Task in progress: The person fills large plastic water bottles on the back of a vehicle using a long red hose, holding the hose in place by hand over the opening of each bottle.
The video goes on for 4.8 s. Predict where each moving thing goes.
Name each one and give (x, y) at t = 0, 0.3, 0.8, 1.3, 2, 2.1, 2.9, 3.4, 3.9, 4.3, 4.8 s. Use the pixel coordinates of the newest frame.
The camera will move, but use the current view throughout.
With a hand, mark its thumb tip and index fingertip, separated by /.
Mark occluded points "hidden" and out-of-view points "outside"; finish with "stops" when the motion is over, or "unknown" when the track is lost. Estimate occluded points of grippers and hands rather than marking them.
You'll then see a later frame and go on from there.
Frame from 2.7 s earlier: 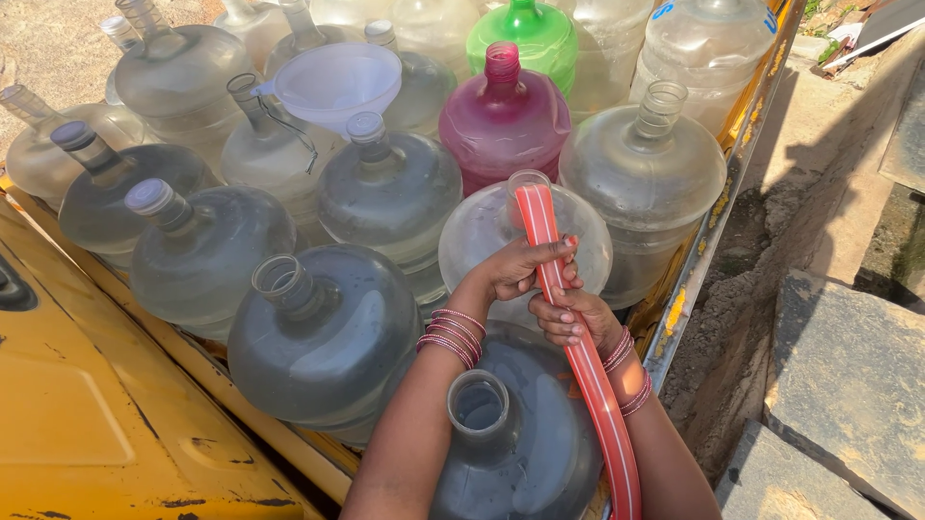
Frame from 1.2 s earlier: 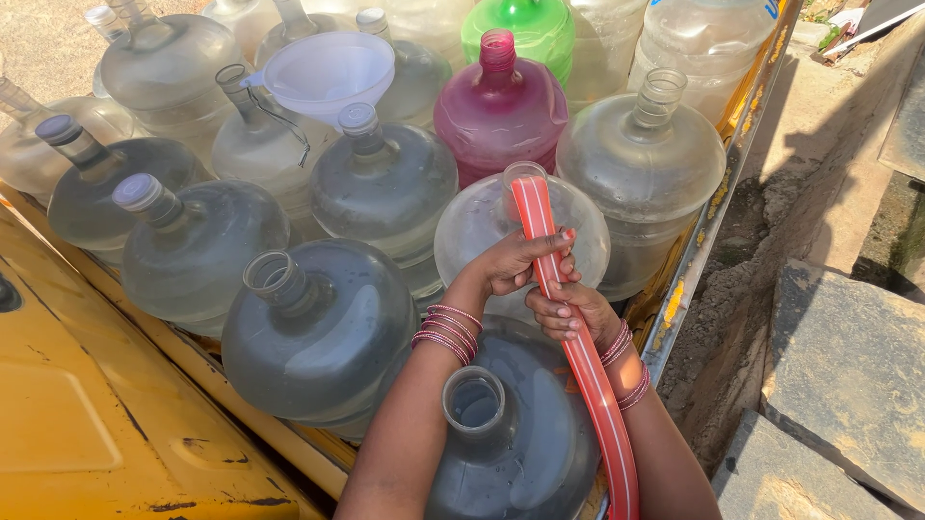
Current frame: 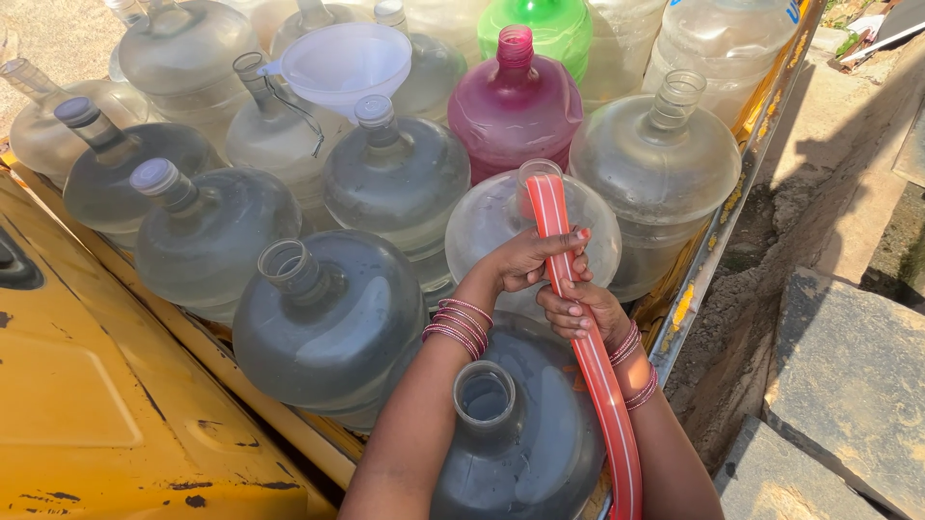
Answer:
long red hose with white stripes: (597, 367) (596, 366) (595, 362) (599, 370) (596, 362) (596, 362) (608, 395) (619, 463) outside outside outside
left hand: (579, 233)/(578, 248) (580, 234)/(577, 247) (580, 233)/(581, 243) (579, 231)/(584, 237) (582, 226)/(579, 241) (585, 228)/(580, 242) (580, 224)/(574, 240) (565, 214)/(555, 231) (482, 193)/(483, 201) (536, 273)/(539, 276) (633, 359)/(630, 362)
right hand: (569, 281)/(546, 285) (569, 281)/(548, 287) (569, 279)/(548, 284) (570, 278)/(544, 281) (567, 275)/(545, 280) (566, 275)/(548, 279) (595, 323)/(567, 311) outside/(587, 519) outside (582, 430)/(552, 423) unknown

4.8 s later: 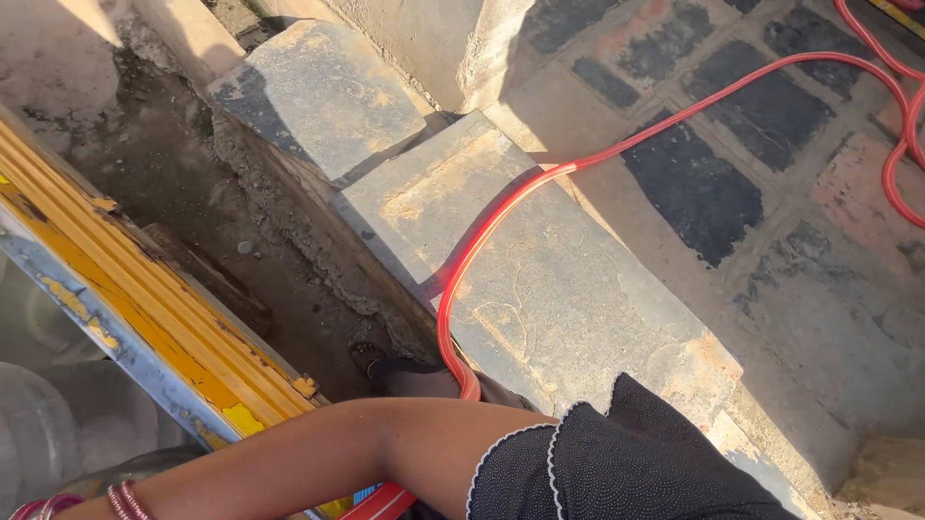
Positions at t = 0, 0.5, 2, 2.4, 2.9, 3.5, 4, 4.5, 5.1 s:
long red hose with white stripes: (451, 296) (453, 324) outside outside outside outside outside outside outside
left hand: (207, 356)/(214, 357) outside outside outside outside outside outside outside outside

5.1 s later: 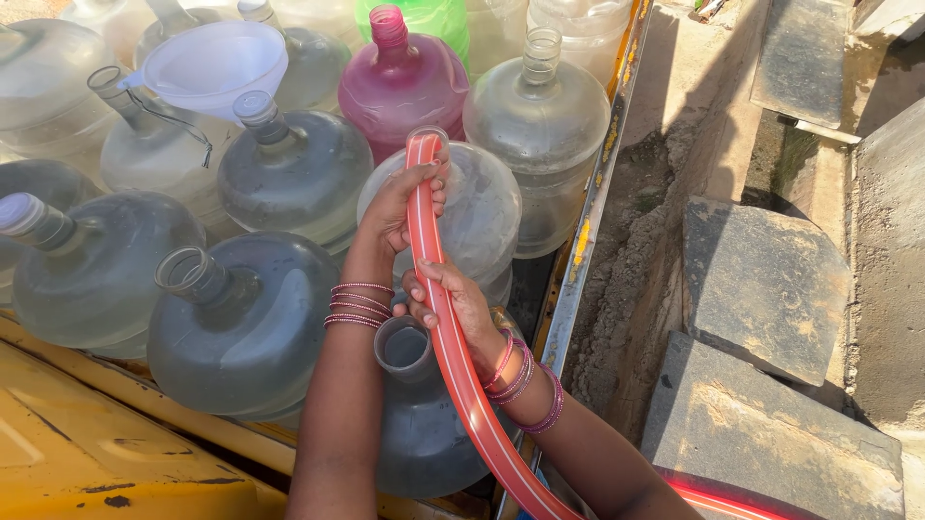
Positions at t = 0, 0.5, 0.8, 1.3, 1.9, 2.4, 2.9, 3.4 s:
long red hose with white stripes: (465, 387) (464, 384) (465, 385) (468, 377) (477, 383) (481, 385) (478, 409) (479, 411)

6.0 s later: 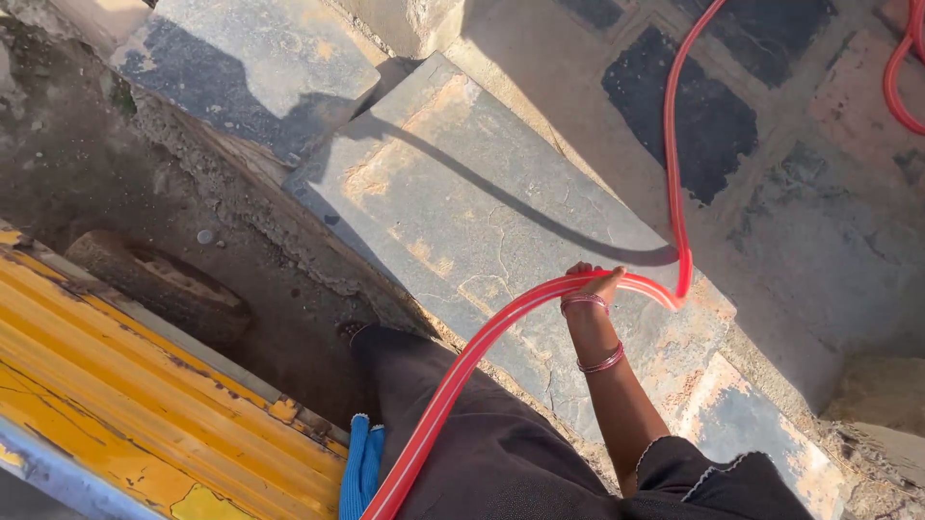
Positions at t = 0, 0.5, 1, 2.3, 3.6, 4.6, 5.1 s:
long red hose with white stripes: (499, 322) (442, 359) outside outside outside outside outside
right hand: (629, 267)/(600, 268) (497, 281)/(486, 289) (242, 297)/(230, 288) outside outside outside outside

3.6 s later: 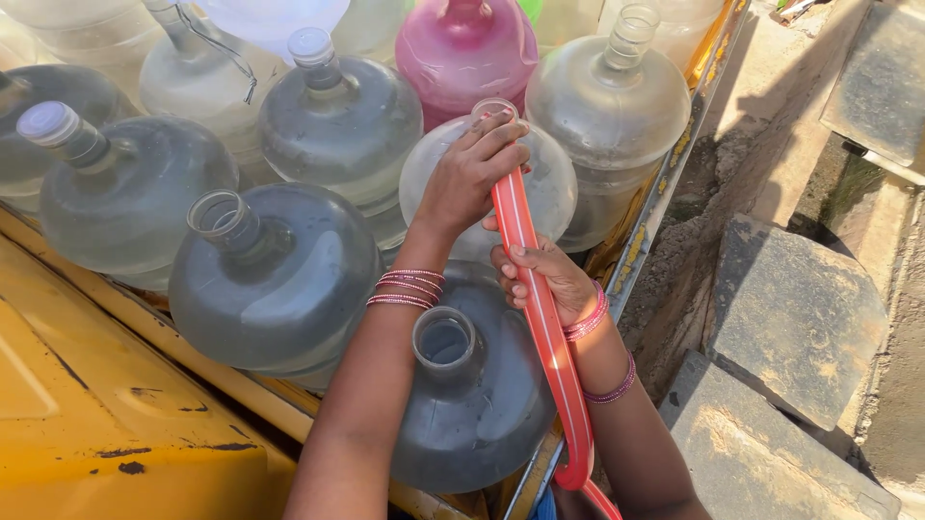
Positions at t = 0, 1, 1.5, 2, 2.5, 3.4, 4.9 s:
right hand: (516, 247)/(488, 226) (530, 247)/(494, 225) (531, 248)/(494, 227) (532, 248)/(494, 226) (533, 247)/(496, 227) stops

